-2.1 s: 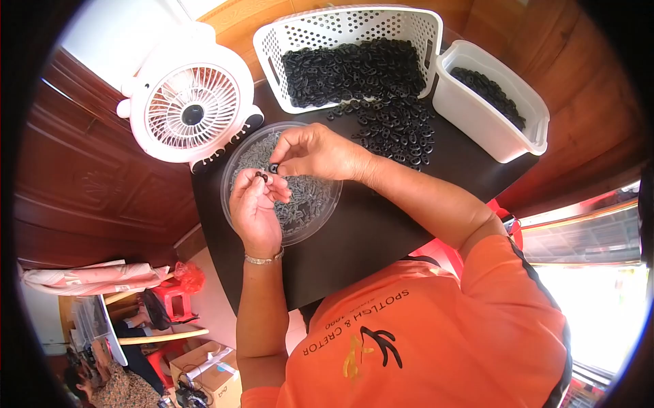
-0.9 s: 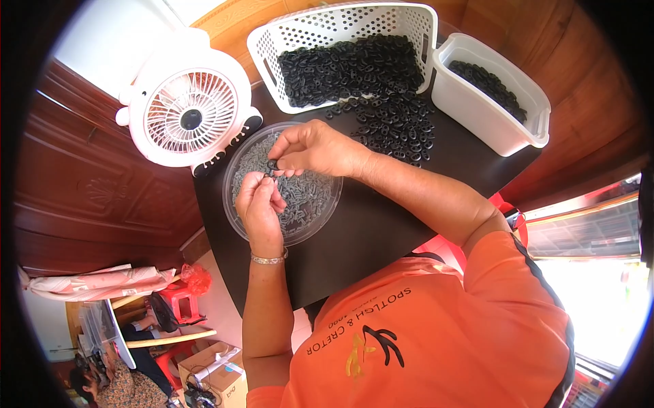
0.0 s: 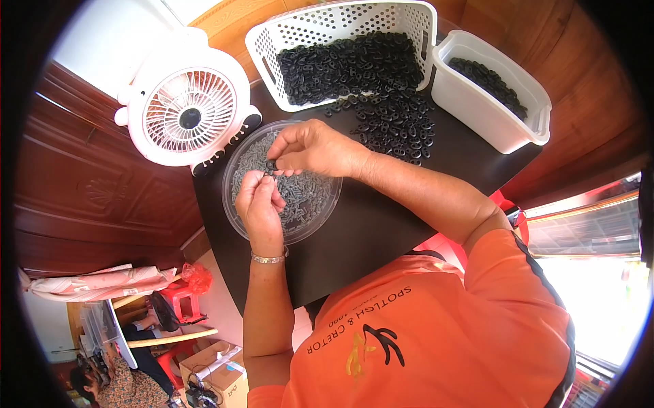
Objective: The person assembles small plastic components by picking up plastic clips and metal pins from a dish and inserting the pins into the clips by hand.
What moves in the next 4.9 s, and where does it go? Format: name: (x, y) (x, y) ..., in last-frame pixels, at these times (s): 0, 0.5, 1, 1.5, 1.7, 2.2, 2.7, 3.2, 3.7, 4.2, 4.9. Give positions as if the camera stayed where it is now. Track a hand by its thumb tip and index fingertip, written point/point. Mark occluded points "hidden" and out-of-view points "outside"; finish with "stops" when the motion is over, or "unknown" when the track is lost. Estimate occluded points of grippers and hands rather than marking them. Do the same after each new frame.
black plastic clip: (267, 174) (267, 174) (270, 177) (273, 178) (272, 179) (270, 182) (446, 28) hidden hidden hidden hidden
black plastic clip: (271, 165) (268, 170) (271, 174) (274, 175) (273, 177) (271, 180) (446, 27) hidden hidden hidden hidden
black plastic clip: hidden hidden hidden hidden hidden hidden hidden hidden hidden (266, 157) (264, 171)
right hand: (281, 166)/(274, 161) (279, 181)/(272, 167) (281, 189)/(272, 172) (279, 191)/(273, 171) (279, 191)/(276, 173) (275, 191)/(278, 179) (425, 38)/(435, 23) (365, 100)/(362, 98) (355, 131)/(356, 124) (277, 164)/(275, 154) (269, 182)/(275, 168)

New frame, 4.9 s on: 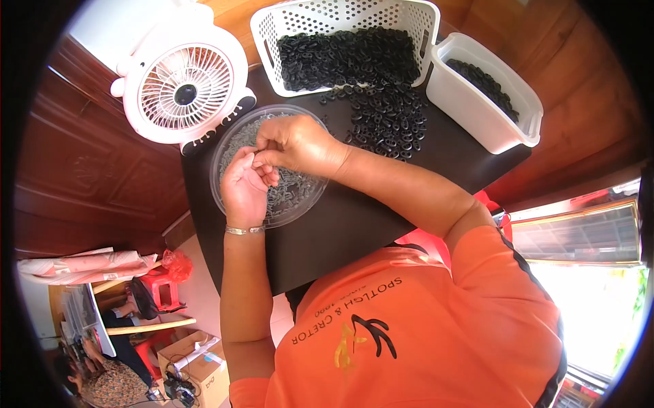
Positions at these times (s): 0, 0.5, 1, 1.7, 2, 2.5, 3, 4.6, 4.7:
black plastic clip: (255, 152) (252, 150) (230, 155) (234, 155) (249, 153) (250, 152) (253, 153) (242, 153) (241, 154)
left hand: (245, 152)/(257, 152) (244, 153)/(255, 152) (227, 156)/(233, 157) (231, 157)/(238, 159) (244, 154)/(253, 156) (245, 156)/(252, 156) (251, 154)/(257, 157) (237, 155)/(244, 159) (238, 155)/(245, 159)
right hand: (259, 162)/(266, 149) (263, 156)/(267, 148) (281, 170)/(281, 165) (277, 155)/(279, 151) (263, 139)/(266, 144) (263, 148)/(264, 149) (264, 132)/(273, 140) (329, 85)/(326, 84) (332, 87)/(328, 85)

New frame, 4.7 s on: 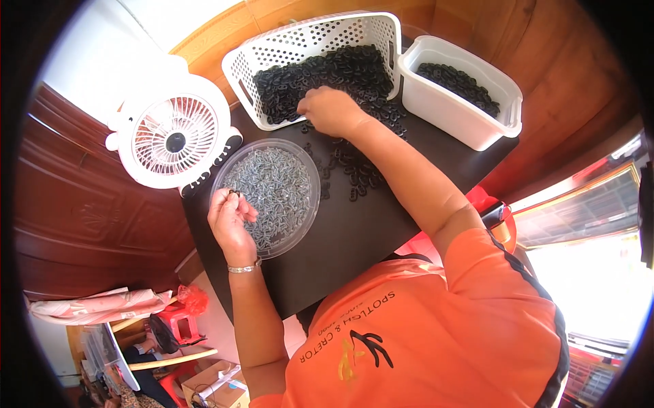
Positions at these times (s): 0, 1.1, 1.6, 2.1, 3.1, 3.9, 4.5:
black plastic clip: hidden (253, 177) (250, 188) (244, 187) (244, 179) (244, 181) (246, 187)
right hand: (311, 114)/(307, 112) (259, 178)/(252, 172) (257, 196)/(252, 193) (252, 194)/(245, 189) (253, 180)/(248, 175) (252, 186)/(246, 177) (256, 202)/(249, 185)

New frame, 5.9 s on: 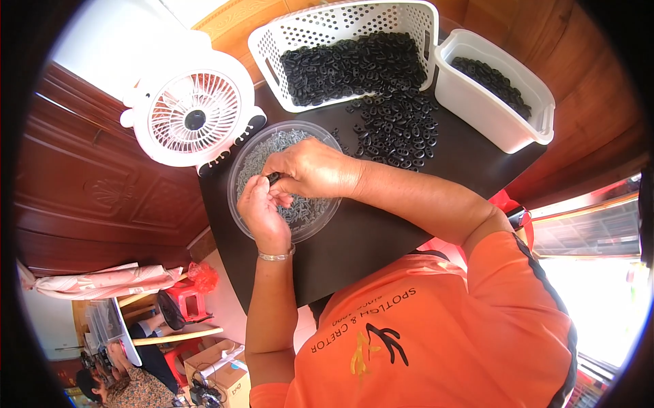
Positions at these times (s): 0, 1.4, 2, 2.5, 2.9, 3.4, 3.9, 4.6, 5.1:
black plastic clip: hidden hidden hidden (269, 172) (271, 173) (253, 176) (278, 173) (270, 172) (272, 174)
left hand: (262, 178)/(275, 181) (258, 176)/(270, 177) (265, 176)/(277, 178) (268, 175)/(277, 179) (267, 174)/(276, 178) (251, 178)/(257, 181) (276, 175)/(284, 177) (267, 174)/(275, 177) (269, 175)/(276, 179)
right hand: (279, 189)/(271, 173) (358, 80)/(352, 80) (345, 113)/(342, 111) (280, 175)/(279, 171) (284, 175)/(283, 167) (306, 182)/(305, 177) (287, 166)/(282, 159) (279, 162)/(275, 155) (277, 165)/(274, 160)

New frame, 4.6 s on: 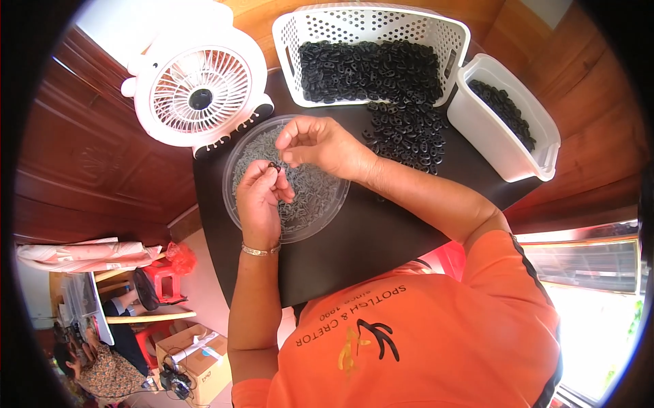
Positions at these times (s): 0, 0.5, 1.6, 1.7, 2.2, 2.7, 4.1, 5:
right hand: (285, 157)/(282, 149) (283, 160)/(280, 155) (282, 166)/(280, 163) (286, 166)/(284, 162) (356, 107)/(354, 100) (369, 136)/(367, 128) (293, 160)/(286, 150) (288, 179)/(283, 162)

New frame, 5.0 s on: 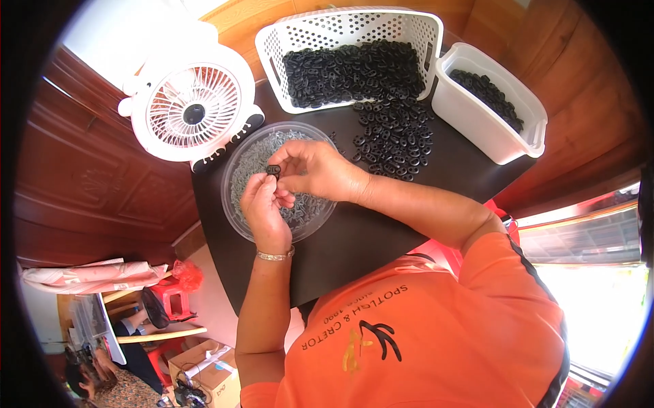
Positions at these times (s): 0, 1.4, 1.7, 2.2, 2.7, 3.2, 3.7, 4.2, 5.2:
black plastic clip: (273, 169) (282, 177) (285, 178) hidden hidden hidden hidden hidden hidden
black plastic clip: hidden hidden hidden hidden hidden hidden (313, 137) (271, 168) (280, 176)
left hand: (269, 177)/(276, 177) (268, 181)/(282, 179) (270, 181)/(285, 184) (255, 177)/(271, 176) (245, 176)/(261, 175) (251, 176)/(265, 174) (270, 174)/(283, 176) (269, 174)/(282, 169) (269, 174)/(279, 178)
right hand: (282, 183)/(276, 167) (286, 193)/(280, 174) (284, 191)/(282, 177) (330, 108)/(336, 90) (400, 85)/(398, 79) (357, 137)/(357, 133) (323, 137)/(315, 135) (277, 170)/(273, 166) (287, 181)/(283, 170)

